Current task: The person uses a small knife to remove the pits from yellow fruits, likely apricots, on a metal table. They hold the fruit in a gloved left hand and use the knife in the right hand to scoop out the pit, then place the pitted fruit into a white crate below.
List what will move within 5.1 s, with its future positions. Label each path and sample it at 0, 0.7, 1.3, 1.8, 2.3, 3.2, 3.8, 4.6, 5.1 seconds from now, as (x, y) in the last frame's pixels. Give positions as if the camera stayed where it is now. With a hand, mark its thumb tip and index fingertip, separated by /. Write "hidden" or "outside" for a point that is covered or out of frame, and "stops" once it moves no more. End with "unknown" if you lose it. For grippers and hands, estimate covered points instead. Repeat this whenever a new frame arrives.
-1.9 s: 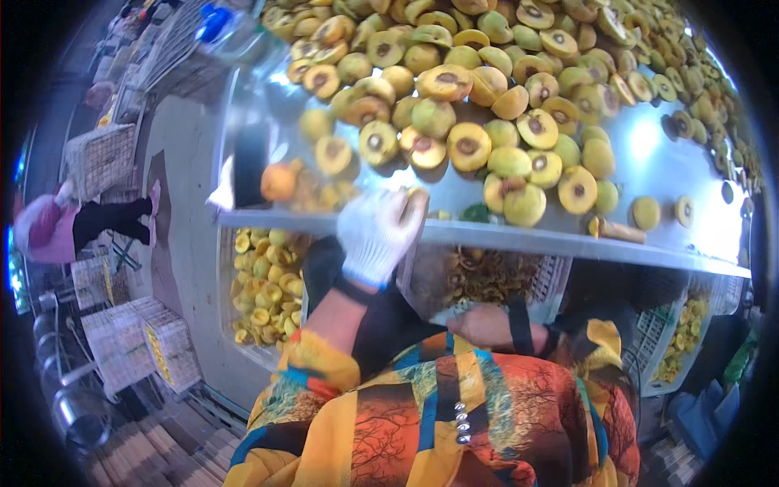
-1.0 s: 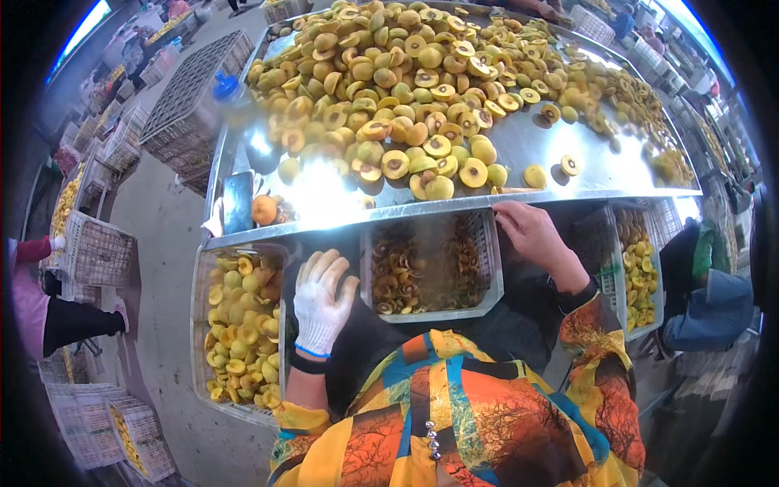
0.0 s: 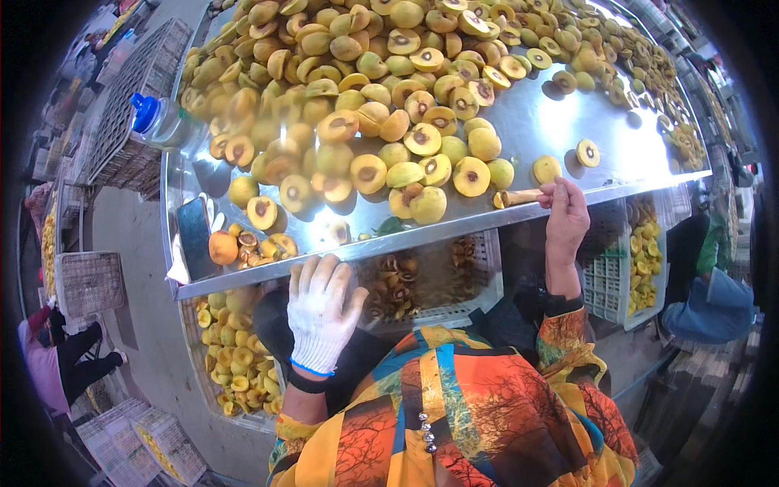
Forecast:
wooden-handled pitting knife: (523, 197) (514, 195) (537, 160) (451, 267) (412, 280) (392, 301) (395, 310) hidden hidden
yellow fruit half: (368, 173) (368, 173) (392, 163) (410, 286) (375, 276) (384, 279) (397, 294) hidden hidden
left hand: (352, 292)/(342, 273) (388, 225)/(386, 194) (395, 164)/(394, 152) (384, 279)/(395, 247) (345, 269)/(375, 258) (360, 268)/(379, 263) (384, 265)/(403, 270) (273, 214)/(250, 192) (370, 282)/(368, 239)
right hand: (555, 184)/(552, 177) (520, 196)/(520, 191) (520, 178)/(531, 171) (420, 289)/(417, 269) (414, 307)/(429, 293) (391, 329)/(412, 321) (405, 325)/(401, 346) (402, 312)/(416, 298) (392, 294)/(396, 258)

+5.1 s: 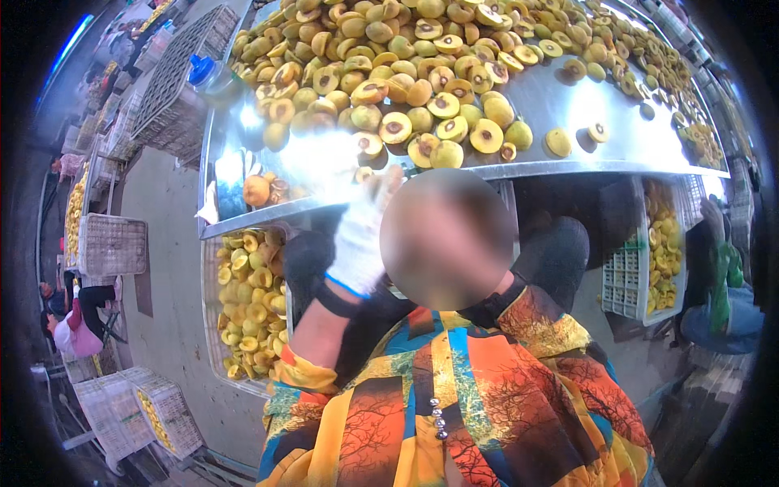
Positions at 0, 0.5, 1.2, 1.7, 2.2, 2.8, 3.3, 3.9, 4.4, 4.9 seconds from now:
wooden-handled pitting knife: hidden hidden (421, 244) (413, 248) (431, 217) (410, 234) (401, 255) (428, 228) (410, 238) (429, 185)
yellow fruit half: hidden (396, 211) (415, 227) (406, 225) (407, 250) (385, 213) (392, 225) (305, 237) hidden hidden
yellow fruit half: (334, 147) (334, 147) (334, 147) (334, 147) (334, 147) (334, 147) (334, 147) (334, 147) (366, 175) (398, 203)
left hand: (390, 215)/(390, 167) (378, 199)/(405, 199) (394, 203)/(406, 203) (389, 200)/(401, 207) (385, 184)/(418, 215) (349, 193)/(374, 189) (360, 192)/(392, 203) (285, 211)/(309, 211) (350, 174)/(332, 149) (392, 216)/(379, 167)
right hand: (409, 222)/(415, 197) (423, 246)/(438, 230) (421, 268)/(437, 262) (410, 272)/(424, 264) (416, 232)/(427, 211) (402, 255)/(425, 248) (404, 277)/(416, 266) (420, 272)/(415, 267) (413, 255)/(425, 240) (409, 200)/(406, 199)

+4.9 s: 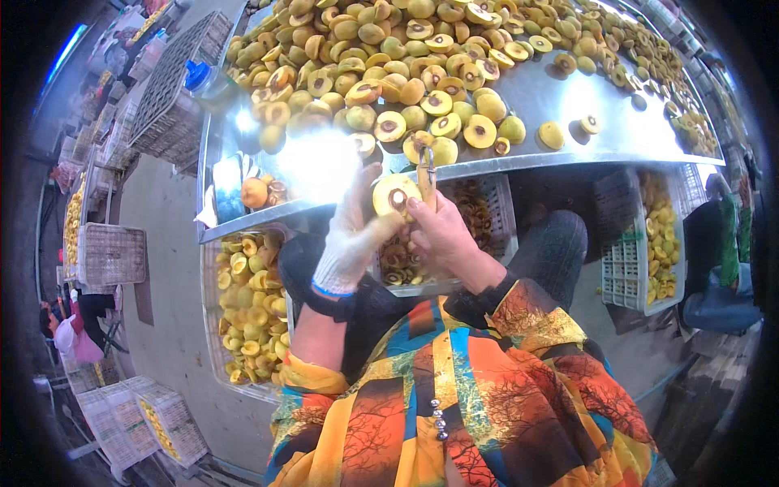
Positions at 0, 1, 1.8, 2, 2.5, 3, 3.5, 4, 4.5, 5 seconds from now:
wooden-handled pitting knife: (426, 180) (404, 239) (403, 249) (396, 244) (419, 236) (466, 205) (517, 186) (479, 199) (449, 225) (440, 241)
yellow fruit half: (396, 197) (394, 211) (399, 215) (376, 204) hidden hidden hidden hidden hidden hidden
yellow fruit half: (360, 144) (360, 144) (360, 144) (360, 144) (378, 148) (393, 152) (518, 194) (505, 192) (478, 211) (421, 221)
left hand: (390, 211)/(376, 164) (371, 179)/(393, 188) (386, 181)/(397, 191) (369, 187)/(367, 184) (321, 169)/(299, 153) (379, 161)/(380, 152) (500, 174)/(509, 178) (489, 177)/(501, 196) (476, 197)/(486, 203) (401, 200)/(414, 195)
right hand: (406, 196)/(404, 195) (402, 262)/(413, 250) (401, 281)/(398, 273) (401, 285)/(397, 275) (422, 263)/(427, 260) (453, 225)/(464, 222) (500, 194)/(492, 189) (482, 216)/(493, 206) (470, 238)/(474, 232) (439, 262)/(457, 250)

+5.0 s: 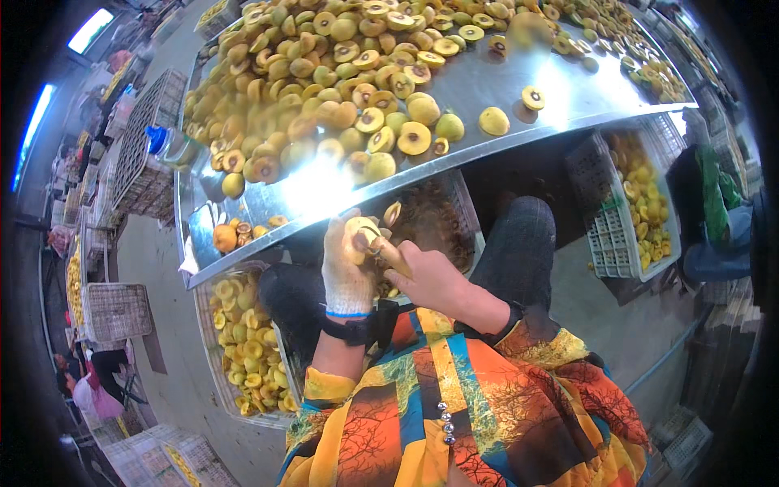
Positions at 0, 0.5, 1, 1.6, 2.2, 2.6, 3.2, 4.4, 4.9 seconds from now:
wooden-handled pitting knife: (388, 253) (370, 268) (366, 273) (351, 267) (382, 255) (403, 253) (414, 185) (379, 256) (376, 261)
yellow fruit half: (360, 239) (346, 250) (345, 248) (342, 242) hidden hidden hidden hidden hidden
yellow fruit half: (359, 167) (359, 167) (359, 167) (359, 167) (359, 167) (361, 170) (365, 175) (367, 232) (369, 235)
left hand: (341, 222)/(357, 214) (311, 235)/(341, 223) (318, 236)/(336, 228) (318, 212)/(343, 217) (293, 194)/(284, 182) (356, 174)/(351, 159) (370, 168)/(365, 157) (339, 199)/(362, 208) (348, 200)/(366, 213)
right hand: (390, 273)/(408, 259) (377, 291)/(391, 278) (368, 294)/(378, 279) (354, 296)/(359, 293) (386, 279)/(396, 264) (402, 275)/(414, 261) (398, 216)/(414, 179) (383, 277)/(394, 263) (376, 287)/(382, 281)

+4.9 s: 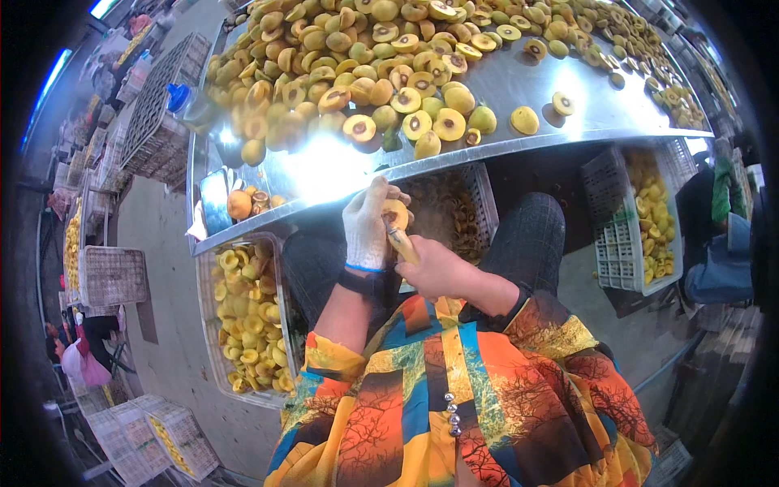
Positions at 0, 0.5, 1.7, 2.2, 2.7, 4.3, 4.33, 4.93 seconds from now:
wooden-handled pitting knife: (400, 242) (401, 234) (462, 172) (420, 218) (413, 226) (395, 218) (395, 218) (392, 233)
yellow fruit half: (394, 215) (280, 232) hidden hidden hidden hidden hidden hidden
yellow fruit half: (427, 146) (427, 146) (433, 205) (389, 206) (401, 200) (370, 203) (371, 202) (377, 203)
left hand: (379, 178)/(395, 193) (260, 209)/(281, 212) (435, 214)/(425, 183) (357, 184)/(384, 180) (376, 185)/(388, 181) (330, 183)/(360, 178) (332, 184)/(362, 179) (343, 174)/(375, 180)
right hand: (398, 269)/(404, 264) (405, 266)/(406, 263) (442, 200)/(436, 193) (414, 237)/(435, 227) (411, 252)/(428, 243) (388, 241)/(411, 235) (388, 242)/(410, 235) (387, 256)/(400, 245)

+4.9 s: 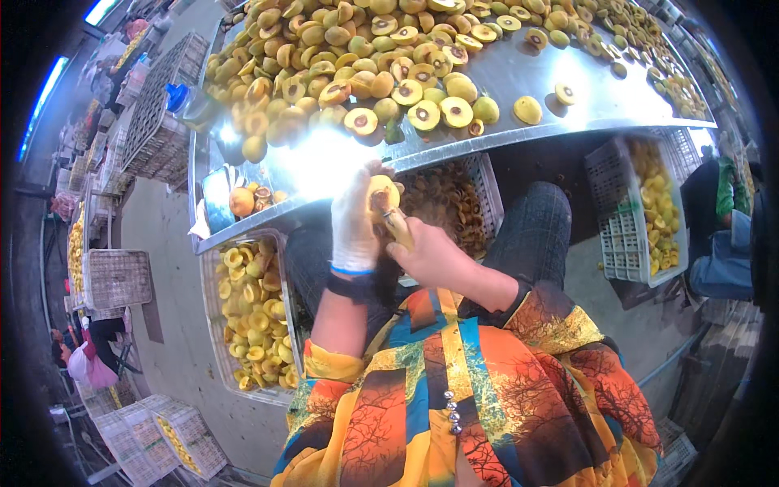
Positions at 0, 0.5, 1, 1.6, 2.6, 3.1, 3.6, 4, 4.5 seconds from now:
wooden-handled pitting knife: (397, 225) (392, 227) (410, 239) (447, 163) (398, 221) (399, 228) (399, 233) (394, 228) (410, 245)
yellow fruit half: (360, 121) (360, 121) (360, 121) (397, 159) (380, 201) (385, 208) (390, 203) (384, 200) (243, 198)
left hand: (347, 165)/(379, 172) (366, 165)/(391, 175) (308, 170)/(285, 158) (393, 183)/(400, 144) (338, 186)/(366, 178) (360, 168)/(389, 179) (365, 166)/(391, 180) (343, 164)/(386, 171) (253, 201)/(240, 191)
right hand: (392, 248)/(405, 237) (391, 255)/(396, 256) (419, 256)/(426, 242) (442, 177)/(433, 178) (398, 245)/(416, 234) (404, 250)/(420, 240) (399, 256)/(409, 243) (393, 260)/(395, 259) (419, 262)/(426, 249)

